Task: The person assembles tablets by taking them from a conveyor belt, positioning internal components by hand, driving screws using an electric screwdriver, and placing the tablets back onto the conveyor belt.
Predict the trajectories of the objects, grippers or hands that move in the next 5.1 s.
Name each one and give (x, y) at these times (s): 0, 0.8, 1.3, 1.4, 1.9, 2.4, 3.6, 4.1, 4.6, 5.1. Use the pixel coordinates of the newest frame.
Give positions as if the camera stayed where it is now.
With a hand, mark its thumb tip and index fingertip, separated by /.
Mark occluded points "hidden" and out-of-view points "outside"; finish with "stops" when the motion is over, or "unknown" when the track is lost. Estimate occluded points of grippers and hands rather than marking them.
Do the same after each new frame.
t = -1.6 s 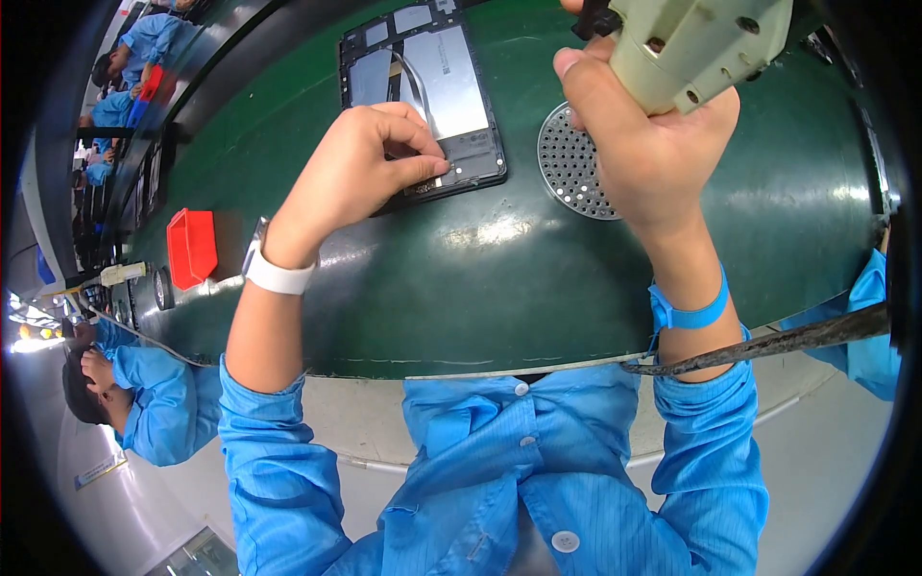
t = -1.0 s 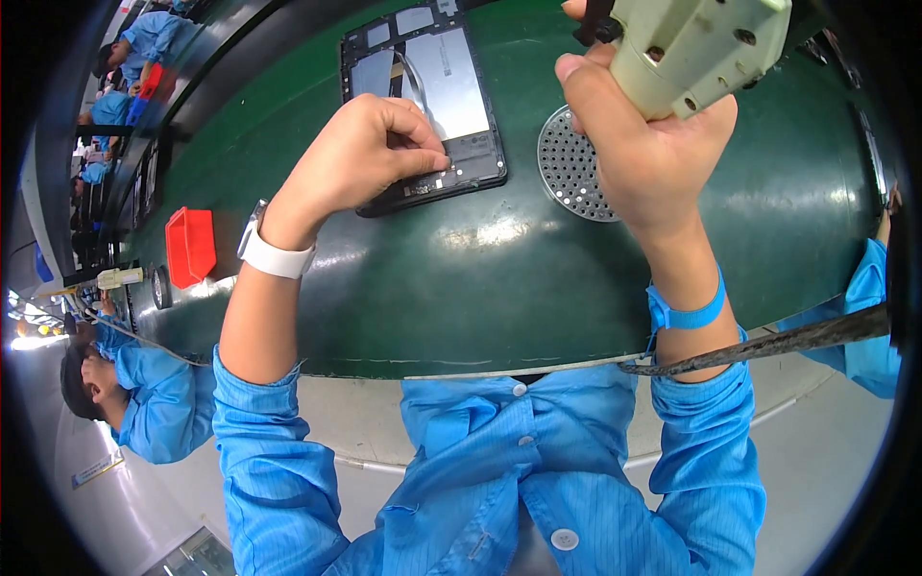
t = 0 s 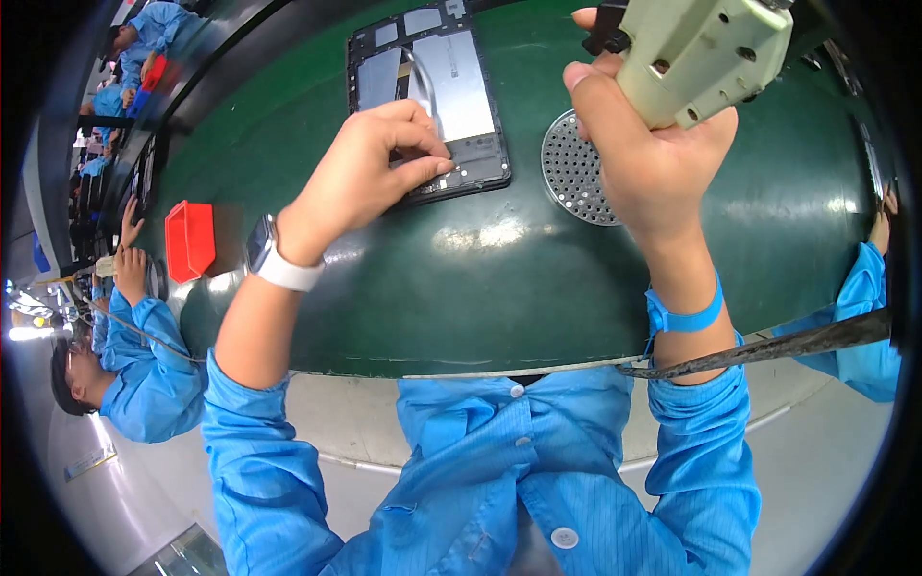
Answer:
pale green electric screwdriver: (687, 69) (700, 53) (680, 46) (679, 47) (673, 44) (691, 68) (672, 58) (677, 64) (629, 84) (580, 80)
open black tablet with silver panel: (426, 101) (328, 109) (272, 47) (275, 49) (262, 52) (214, 78) stops
open black tablet with silver panel: hidden hidden hidden hidden (434, 13) (434, 13) (389, 131) (396, 131) stops
left hand: (441, 168)/(438, 160) (344, 181)/(317, 145) (277, 74)/(259, 71) (277, 74)/(257, 73) (273, 77)/(249, 79) (424, 30)/(393, 12) (466, 199)/(458, 175) (472, 222)/(473, 203) stops
right hand: (585, 70)/(589, 43) (608, 63)/(613, 37) (607, 68)/(603, 41) (606, 69)/(602, 42) (599, 72)/(597, 46) (613, 80)/(620, 42) (598, 74)/(604, 72) (586, 87)/(592, 64) (527, 105)/(534, 60) (492, 111)/(485, 48)

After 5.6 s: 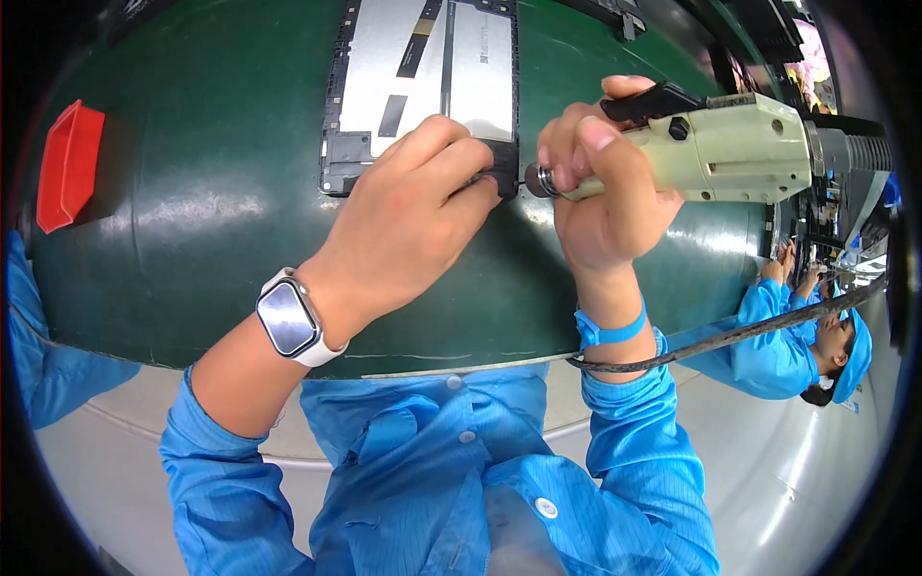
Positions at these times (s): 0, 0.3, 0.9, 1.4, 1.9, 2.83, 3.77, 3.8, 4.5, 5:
pale green electric screwdriver: (699, 153) (693, 160) (742, 160) (739, 155) (685, 148) (728, 149) (749, 170) (746, 169) (756, 160) (731, 130)
open black tablet with silver panel: (424, 76) (424, 78) (445, 77) (445, 78) (403, 89) (426, 81) (579, 109) (580, 111) (293, 45) outside
left hand: (473, 206)/(487, 188) (473, 208)/(489, 189) (468, 209)/(484, 193) (466, 210)/(483, 198) (427, 134)/(438, 122) (443, 222)/(465, 180) (432, 213)/(448, 176) (435, 215)/(447, 174) (200, 188)/(184, 139) outside
right hand: (595, 126)/(602, 70) (585, 133)/(592, 80) (704, 119)/(700, 107) (697, 118)/(695, 109) (577, 110)/(570, 55) (624, 104)/(622, 41) (673, 133)/(695, 100) (670, 131)/(693, 99) (697, 124)/(704, 95) (677, 101)/(679, 82)

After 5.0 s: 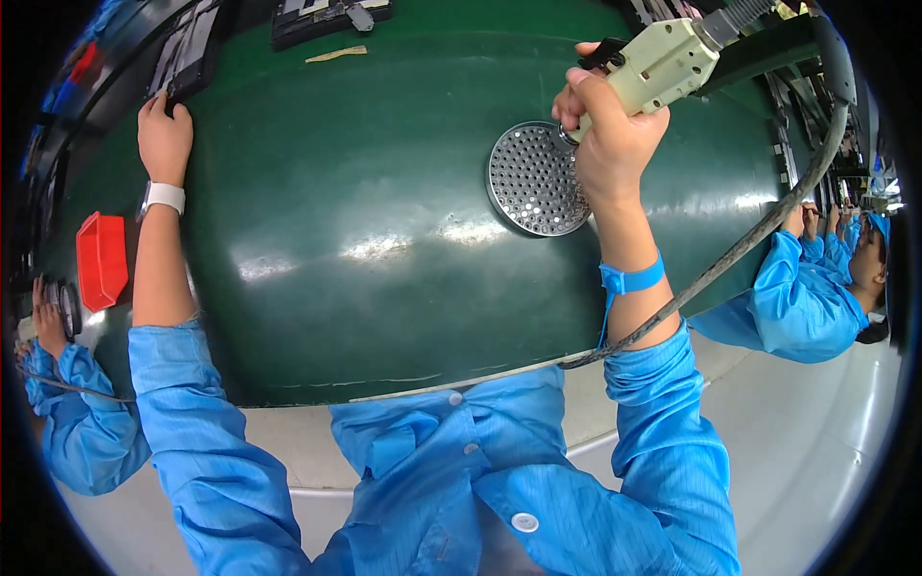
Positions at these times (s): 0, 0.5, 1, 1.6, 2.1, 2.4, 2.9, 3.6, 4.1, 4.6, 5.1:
pale green electric screwdriver: (648, 75) (646, 81) (664, 90) (656, 93) (669, 101) (612, 102) (590, 114) (663, 76) (656, 73) (560, 102) (552, 124)
open black tablet with silver panel: (187, 50) (99, 133) stops
open black tablet with silver panel: (329, 14) (329, 14) (348, 53) (382, 130) (390, 121) (378, 126) (375, 133) (377, 134) (377, 134) (368, 133) (377, 138)
left hand: (177, 101)/(162, 89) (296, 40)/(271, 17) (276, 100)/(274, 88) (404, 242)/(429, 219) (431, 215)/(435, 196) (439, 220)/(440, 202) (446, 222)/(443, 205) (442, 230)/(442, 211) (434, 234)/(441, 211) (413, 252)/(439, 217) (425, 249)/(441, 218)
right hand: (577, 71)/(577, 51) (576, 78)/(579, 59) (589, 81)/(598, 62) (579, 95)/(583, 82) (587, 97)/(593, 76) (493, 121)/(496, 70) (491, 122)/(489, 82) (595, 63)/(596, 40) (589, 59)/(593, 42) (454, 124)/(451, 66) (451, 132)/(448, 77)

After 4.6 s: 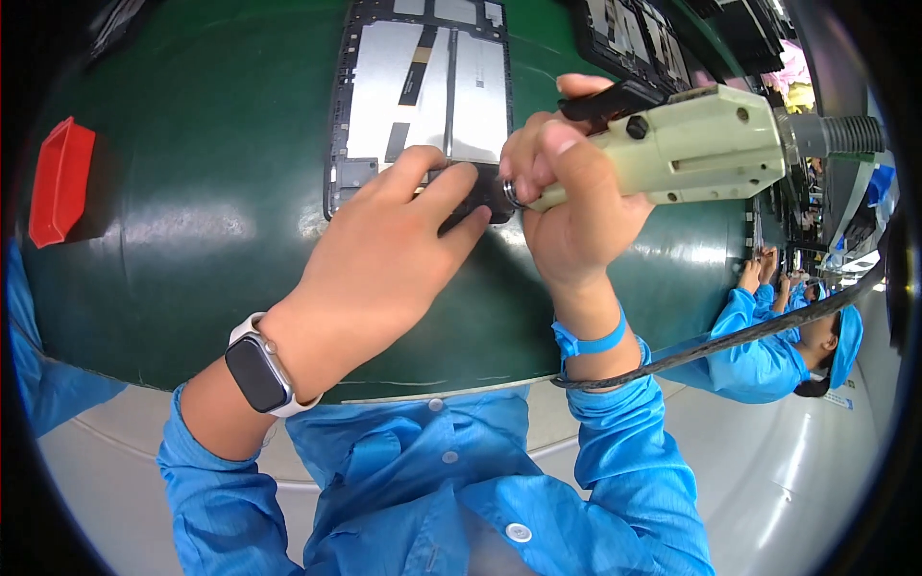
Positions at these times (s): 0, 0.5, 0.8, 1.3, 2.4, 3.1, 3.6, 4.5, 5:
pale green electric screwdriver: (670, 151) (666, 169) (653, 173) (643, 152) (698, 144) (703, 139) (706, 128) (681, 129) (662, 145)
open black tablet with silver panel: (424, 104) (429, 111) (424, 117) (420, 96) (407, 93) (407, 91) (239, 25) outside outside
open black tablet with silver panel: (615, 36) (615, 36) (615, 36) (615, 36) (615, 36) (615, 36) (615, 36) (615, 36) outside
left hand: (441, 246)/(476, 214) (455, 246)/(476, 216) (454, 248)/(461, 223) (446, 227)/(474, 204) (448, 226)/(452, 200) (445, 224)/(447, 191) (248, 99)/(249, 73) (246, 1)/outside outside
right hand: (566, 131)/(569, 72) (561, 138)/(561, 81) (544, 146)/(542, 88) (540, 136)/(549, 92) (614, 122)/(632, 94) (623, 120)/(639, 91) (649, 111)/(652, 89) (627, 118)/(636, 98) (644, 139)/(667, 113)

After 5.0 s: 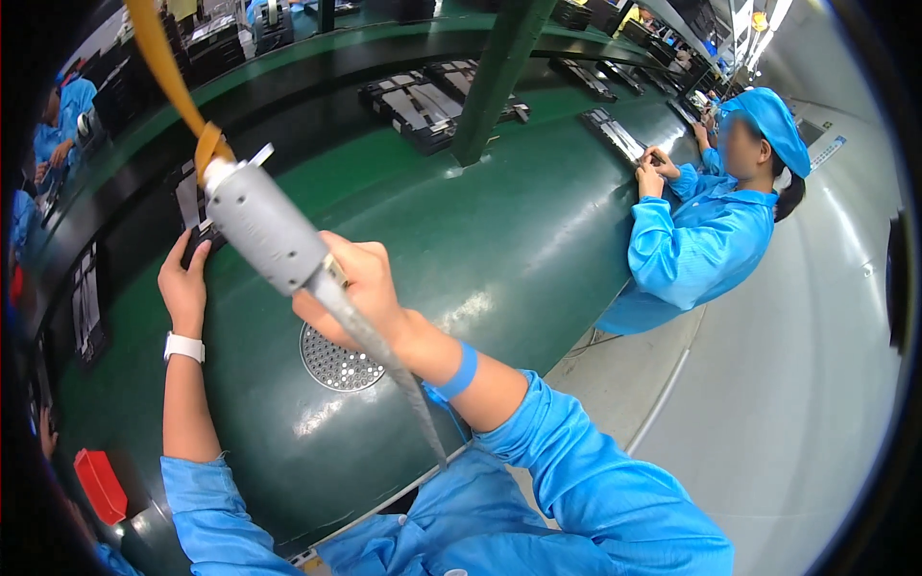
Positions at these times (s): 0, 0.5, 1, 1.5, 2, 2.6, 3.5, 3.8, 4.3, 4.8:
pale green electric screwdriver: (320, 274) (300, 274) (350, 237) (353, 241) (355, 247) (291, 296) (391, 262) (396, 261) (398, 260) (260, 310)
open black tablet with silver panel: (202, 204) (197, 200) (186, 365) (192, 393) (195, 375) (206, 365) (205, 364) (206, 365) (205, 368) (191, 388)
left hand: (206, 251)/(187, 235) (205, 243)/(184, 222) (201, 391)/(197, 376) (296, 396)/(286, 381) (294, 397)/(287, 385) (299, 410)/(289, 389) (291, 406)/(282, 390) (289, 408)/(280, 391) (289, 410)/(279, 394) (242, 389)/(239, 382)
right hand: (305, 285)/(293, 258) (294, 284)/(286, 267) (319, 273)/(316, 264) (318, 282)/(316, 273) (314, 290)/(307, 271) (259, 334)/(245, 302) (344, 288)/(339, 252) (349, 288)/(347, 257) (351, 291)/(345, 263) (235, 337)/(222, 294)

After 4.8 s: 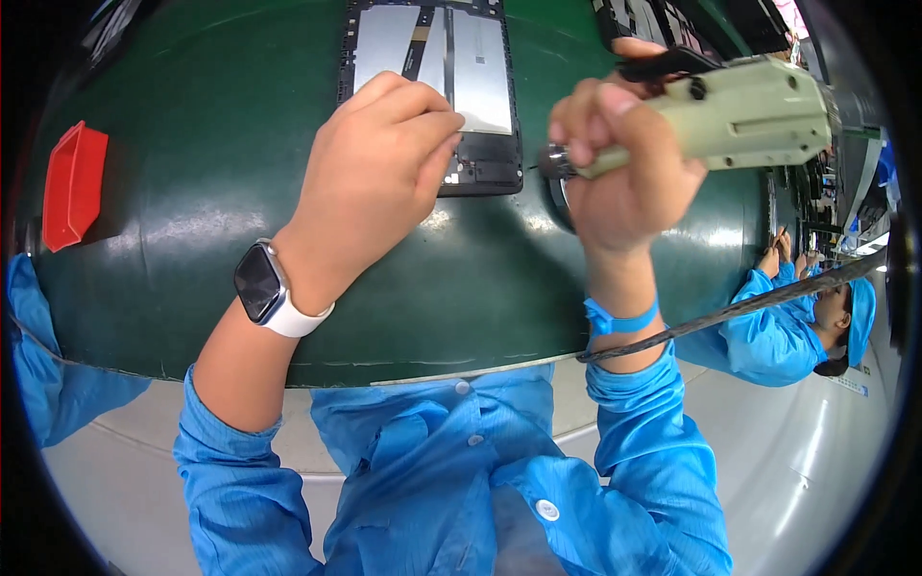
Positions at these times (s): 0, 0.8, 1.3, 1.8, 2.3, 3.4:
pale green electric screwdriver: (713, 122) (646, 117) (718, 159) (696, 147) (691, 142) (718, 154)
open black tablet with silver panel: (429, 79) (434, 74) (441, 78) (454, 82) (454, 79) outside
left hand: (448, 138)/(455, 128) (458, 179)/(475, 155) (454, 207)/(455, 172) (452, 201)/(452, 178) (451, 199)/(452, 172) (219, 1)/outside
right hand: (623, 94)/(617, 40) (521, 111)/(531, 66) (650, 131)/(662, 100) (629, 135)/(649, 107) (626, 133)/(644, 104) (660, 138)/(662, 126)

